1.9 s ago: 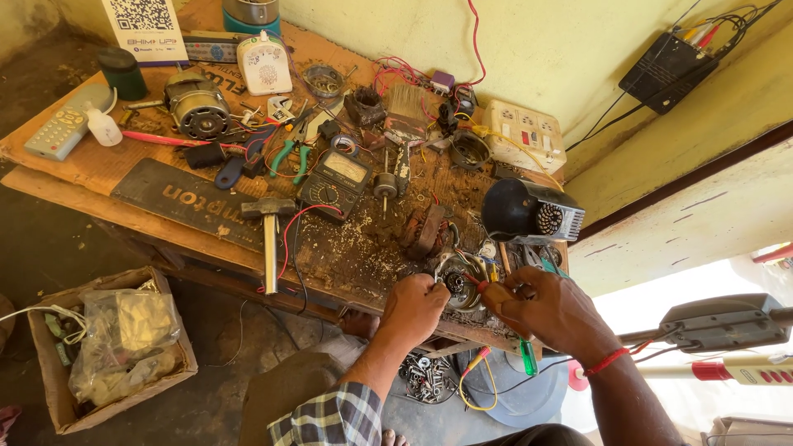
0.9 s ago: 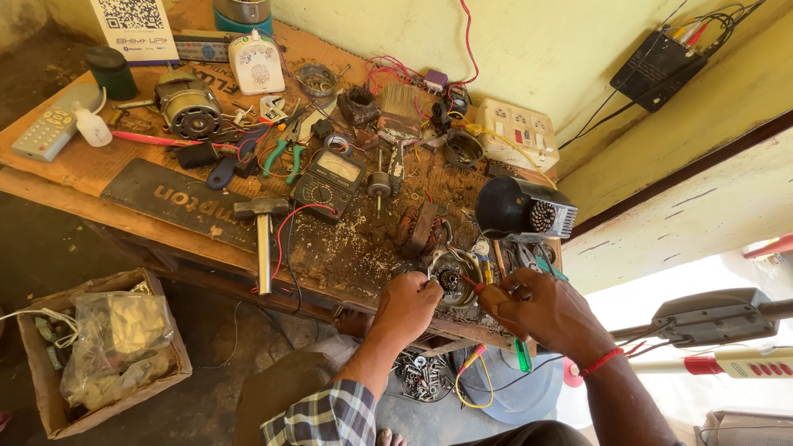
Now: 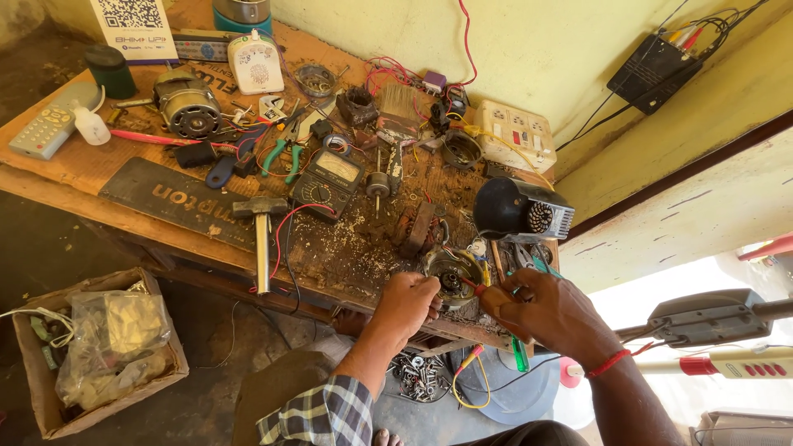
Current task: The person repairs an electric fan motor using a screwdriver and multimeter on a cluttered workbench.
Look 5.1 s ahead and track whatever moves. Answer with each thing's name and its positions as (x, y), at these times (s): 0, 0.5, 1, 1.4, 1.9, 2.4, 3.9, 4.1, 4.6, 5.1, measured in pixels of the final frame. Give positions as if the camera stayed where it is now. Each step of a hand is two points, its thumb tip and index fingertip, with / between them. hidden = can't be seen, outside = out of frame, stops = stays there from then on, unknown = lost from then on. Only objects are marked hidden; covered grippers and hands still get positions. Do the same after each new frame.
small brown oil bottle with red nozzle: (489, 297) (488, 298) (486, 298) (482, 296) (479, 294) (478, 292) (565, 417) (579, 417) (545, 418) (462, 379)
left hand: (437, 282)/(439, 297) (441, 281)/(444, 299) (442, 279)/(440, 305) (442, 280)/(437, 307) (441, 281)/(436, 305) (439, 281)/(433, 306) (559, 366)/(557, 362) (534, 360)/(534, 355) (508, 362)/(506, 363) (461, 343)/(457, 336)
right hand: (488, 302)/(508, 298) (480, 296)/(502, 304) (484, 305)/(501, 294) (478, 298)/(498, 298) (477, 300)/(499, 298) (474, 294)/(495, 298) (572, 443)/(574, 399) (588, 445)/(587, 402) outside/(582, 414) outside/(541, 415)

